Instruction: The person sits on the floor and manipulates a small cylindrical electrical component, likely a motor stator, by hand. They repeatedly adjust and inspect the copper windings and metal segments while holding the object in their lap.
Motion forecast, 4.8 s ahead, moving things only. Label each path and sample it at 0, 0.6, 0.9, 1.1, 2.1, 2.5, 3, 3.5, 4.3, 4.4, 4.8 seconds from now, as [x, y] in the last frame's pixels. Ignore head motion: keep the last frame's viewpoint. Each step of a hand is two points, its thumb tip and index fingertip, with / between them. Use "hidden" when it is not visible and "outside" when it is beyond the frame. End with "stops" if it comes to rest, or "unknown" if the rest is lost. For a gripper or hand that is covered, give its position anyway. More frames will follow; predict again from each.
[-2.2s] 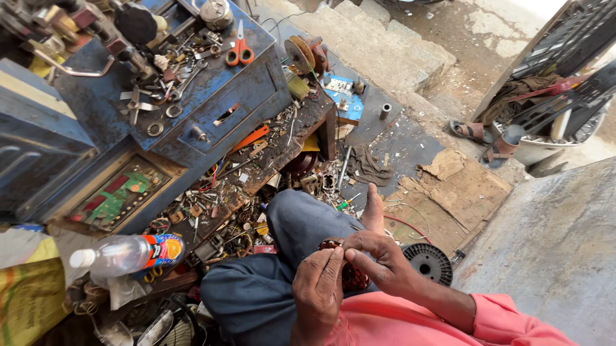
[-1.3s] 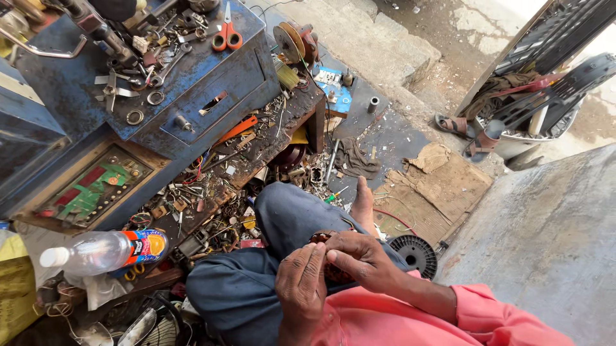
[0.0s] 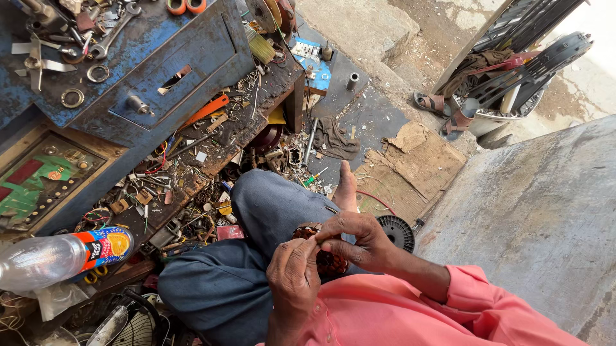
small thin wooden stick: [315, 238] [322, 232] [302, 241] [324, 241] [324, 244] [324, 245] [293, 249] [304, 250] [324, 251] [325, 251] hidden
left hand: [317, 243]/[311, 238] [327, 248]/[316, 237] [306, 247]/[302, 242] [317, 250]/[317, 240] [329, 263]/[322, 244] [315, 258]/[319, 243] [292, 254]/[291, 247] [296, 254]/[294, 242] [326, 263]/[322, 249] stops
right hand: [326, 249]/[320, 240] [332, 241]/[330, 237] [350, 242]/[346, 222] [346, 256]/[339, 232] [342, 265]/[331, 245] [344, 264]/[333, 245] [349, 252]/[340, 235] [329, 243]/[325, 217] [338, 274]/[336, 243] stops

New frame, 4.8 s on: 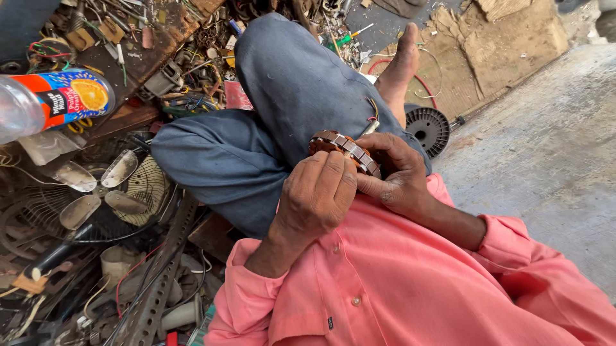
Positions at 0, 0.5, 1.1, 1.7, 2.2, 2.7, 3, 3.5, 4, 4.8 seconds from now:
copper-wound motor stator: [346, 158] [347, 156] [342, 145] [342, 144] [336, 144] [338, 149] [350, 149] [364, 158] [353, 161] [360, 158]
left hand: [349, 175]/[347, 157] [346, 174]/[345, 153] [339, 157]/[343, 133] [330, 153]/[339, 134] [323, 144]/[332, 129] [324, 152]/[331, 138] [329, 158]/[334, 152] [334, 141]/[331, 138] [331, 150]/[331, 146] [341, 160]/[344, 150]
right hand: [353, 181]/[359, 145] [349, 180]/[356, 143] [338, 156]/[345, 128] [337, 152]/[342, 126] [332, 152]/[336, 122] [332, 161]/[338, 128] [347, 162]/[358, 129] [369, 171]/[380, 129] [361, 175]/[356, 137] [364, 176]/[362, 139]

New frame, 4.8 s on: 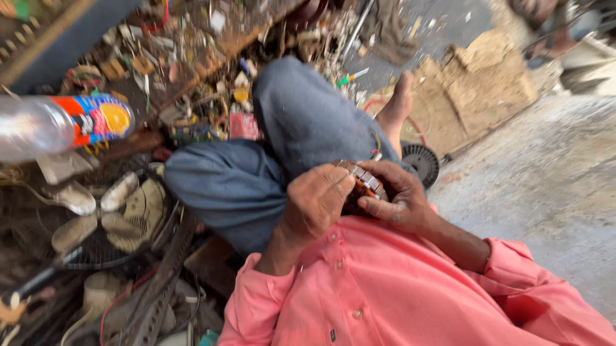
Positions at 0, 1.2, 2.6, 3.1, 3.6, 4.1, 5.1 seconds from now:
copper-wound motor stator: [362, 186] [337, 153] [333, 164] [348, 169] [361, 177] stops
left hand: [345, 187]/[349, 178] [343, 176]/[351, 164] [333, 175]/[337, 171] [325, 166]/[321, 166] [342, 173]/[348, 163] [356, 187]/[357, 168] [364, 188]/[361, 168]
right hand: [364, 204]/[362, 169] [344, 164]/[350, 138] [333, 182]/[335, 154] [361, 186]/[354, 146] [369, 195]/[364, 155] [370, 197]/[367, 158] [369, 199]/[371, 160]

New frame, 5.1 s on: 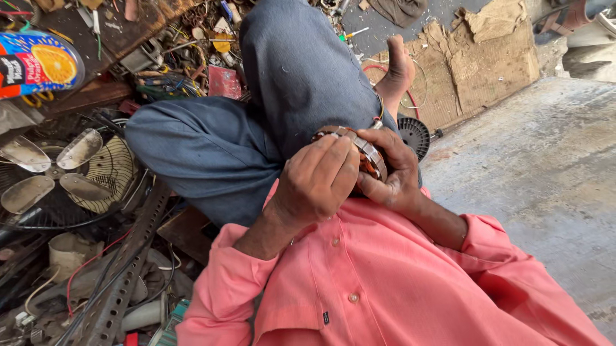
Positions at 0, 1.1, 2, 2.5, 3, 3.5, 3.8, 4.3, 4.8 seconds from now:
copper-wound motor stator: [356, 156] [361, 158] [351, 158] [349, 155] [343, 151] [343, 150] [343, 151] [342, 161] [335, 155]
left hand: [354, 169]/[353, 148] [341, 165]/[353, 151] [317, 154]/[322, 152] [348, 176]/[355, 160] [353, 178]/[353, 162] [356, 177]/[357, 159] [339, 175]/[341, 165] [323, 158]/[320, 142] [332, 176]/[324, 166]
right hand: [358, 178]/[364, 136] [360, 180]/[362, 136] [356, 180]/[359, 136] [352, 174]/[355, 131] [343, 175]/[349, 130] [343, 174]/[350, 130] [346, 172]/[349, 128] [357, 165]/[372, 125] [351, 157]/[349, 136]

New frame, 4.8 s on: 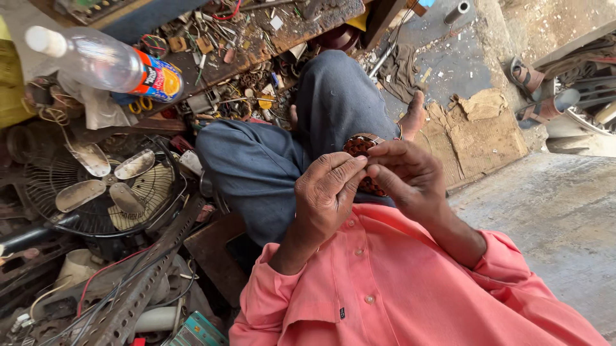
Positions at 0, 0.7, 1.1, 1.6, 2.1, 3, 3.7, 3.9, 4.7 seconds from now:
copper-wound motor stator: [369, 161] [369, 161] [369, 161] [369, 161] [369, 161] [376, 179] [375, 179] [374, 178] [361, 175]
small thin wooden stick: [367, 161] [356, 176] [359, 173] [361, 181] [375, 179] [375, 166] hidden hidden hidden
left hand: [365, 171]/[361, 158] [353, 180]/[347, 172] [357, 181]/[356, 167] [360, 184]/[355, 175] [372, 187]/[371, 175] [365, 181]/[373, 166] [372, 179]/[376, 161] [370, 180]/[376, 161] [331, 149]/[331, 145]
right hand: [377, 170]/[376, 152] [365, 183]/[364, 169] [369, 179]/[365, 165] [365, 186]/[367, 175] [375, 183]/[382, 176] [382, 196]/[384, 172] [379, 193]/[380, 170] [378, 194]/[379, 170] [365, 174]/[366, 154]

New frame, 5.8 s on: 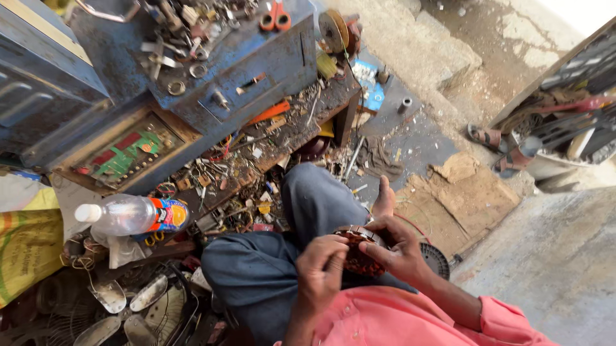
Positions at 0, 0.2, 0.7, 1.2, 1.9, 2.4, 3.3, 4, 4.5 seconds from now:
left hand: [341, 247]/[341, 244] [331, 254]/[327, 252] [357, 260]/[358, 248] [365, 267]/[363, 253] [356, 269]/[359, 253] [368, 267]/[365, 262] [351, 246]/[356, 233] [305, 243]/[306, 242] [354, 252]/[357, 244]
right hand: [364, 246]/[368, 233] [365, 258]/[374, 244] [363, 269]/[371, 247] [358, 271]/[368, 250] [354, 273]/[364, 253] [354, 264]/[365, 249] [350, 245]/[353, 226] [354, 244]/[351, 225] [367, 241]/[364, 221]

